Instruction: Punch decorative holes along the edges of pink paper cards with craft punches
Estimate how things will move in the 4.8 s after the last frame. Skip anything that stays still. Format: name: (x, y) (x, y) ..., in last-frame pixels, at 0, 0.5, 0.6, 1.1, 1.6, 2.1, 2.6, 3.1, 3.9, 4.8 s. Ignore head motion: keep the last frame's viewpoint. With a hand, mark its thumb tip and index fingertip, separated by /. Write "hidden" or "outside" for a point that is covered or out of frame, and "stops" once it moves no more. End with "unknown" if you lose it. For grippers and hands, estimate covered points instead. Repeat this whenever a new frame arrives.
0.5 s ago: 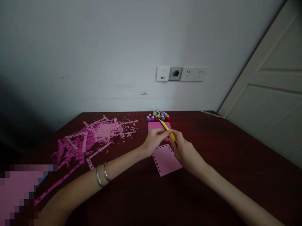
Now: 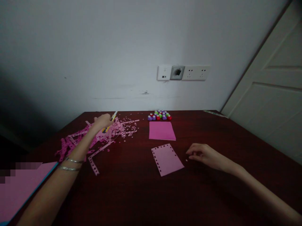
yellow utility knife: (109, 124) (104, 130) stops
small light pink card: (168, 159) (168, 159) (168, 159) (166, 163) (161, 138) (153, 139) (157, 134) (160, 127) (163, 124) (164, 116)
right hand: (189, 155)/(188, 155) (185, 154)/(184, 156) (183, 151)/(182, 153) (194, 151)/(192, 153) (171, 131)/(168, 131) (158, 130)/(165, 134) (161, 128)/(166, 134) (162, 124)/(160, 124) (164, 121)/(164, 122) (168, 114)/(169, 115)

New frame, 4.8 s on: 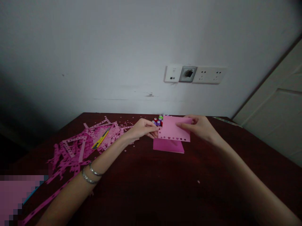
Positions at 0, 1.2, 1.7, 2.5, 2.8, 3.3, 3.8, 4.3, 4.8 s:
small light pink card: (175, 128) (171, 119) (175, 119) (179, 117) (178, 122) (179, 122) (182, 121) (172, 139) (173, 144)
punched pink paper border strip: hidden (158, 124) (158, 124) (157, 122) (161, 128) (163, 129) (141, 124) hidden hidden
left hand: (161, 129)/(160, 133) (165, 129)/(165, 131) (166, 131)/(166, 132) (171, 143)/(171, 144) (163, 128)/(163, 130) (161, 125)/(162, 130) (138, 119)/(137, 124) unknown
right hand: (178, 124)/(178, 124) (177, 119)/(179, 120) (179, 118)/(178, 121) (182, 117)/(182, 119) (180, 121)/(180, 125) (180, 121)/(181, 125) (187, 117)/(185, 122) (173, 137)/(177, 139) (175, 144)/(180, 145)

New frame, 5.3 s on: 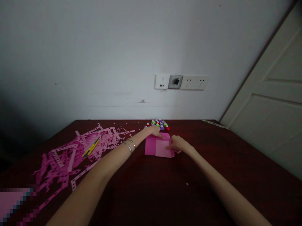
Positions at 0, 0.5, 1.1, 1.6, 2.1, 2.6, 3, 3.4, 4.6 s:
small light pink card: (163, 148) (164, 150) (168, 153) (174, 157) (173, 156) (173, 154) (171, 150) (173, 139) (164, 137)
stack of pink paper sheets: (159, 144) (160, 146) (163, 150) (167, 156) (166, 161) (166, 157) (165, 156) (168, 142) (161, 136)
left hand: (163, 140)/(159, 136) (166, 136)/(163, 132) (151, 135)/(151, 136) (153, 147)/(151, 145) (155, 152)/(156, 150) (154, 154)/(155, 151) (150, 150)/(150, 146) (147, 141)/(146, 141) (152, 131)/(153, 130)
right hand: (166, 148)/(171, 148) (166, 150)/(173, 149) (171, 153)/(175, 151) (177, 157)/(176, 145) unknown

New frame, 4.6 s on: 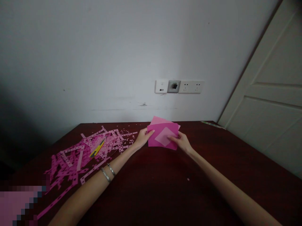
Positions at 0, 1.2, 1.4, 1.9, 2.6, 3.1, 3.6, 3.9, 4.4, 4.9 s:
small light pink card: (165, 137) (163, 139) (163, 139) (160, 142) (157, 139) (159, 152) stops
stack of pink paper sheets: (163, 134) (161, 136) (161, 136) (161, 136) (162, 135) (161, 148) stops
left hand: (154, 132)/(155, 131) (154, 133)/(153, 129) (153, 137)/(153, 132) (153, 138)/(154, 132) (153, 140)/(155, 135) (155, 152)/(155, 142) unknown
right hand: (169, 137)/(169, 134) (166, 138)/(166, 134) (167, 143)/(166, 137) (168, 142)/(166, 135) (167, 141)/(168, 134) (168, 150)/(165, 141) (168, 151)/(170, 141) (167, 150)/(169, 143) (162, 156)/(158, 151) (164, 157)/(159, 153)

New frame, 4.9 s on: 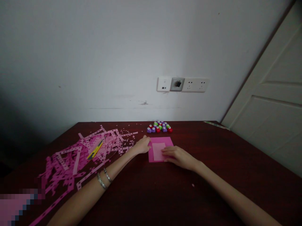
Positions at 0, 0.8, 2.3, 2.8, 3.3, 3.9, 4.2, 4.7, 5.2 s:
purple craft punch: (149, 131) (149, 131) (149, 131) (149, 130) (150, 126) (159, 130) (162, 132) (169, 135) (172, 139)
left hand: (150, 147)/(151, 143) (138, 133)/(140, 129) (146, 132)/(146, 127) (149, 133)/(148, 130) (150, 128)/(149, 127) (158, 133)/(157, 130) (162, 136)/(161, 133) (158, 140)/(158, 139) (155, 148)/(154, 144)
right hand: (166, 160)/(161, 155) (178, 140)/(175, 137) (178, 141)/(175, 137) unknown

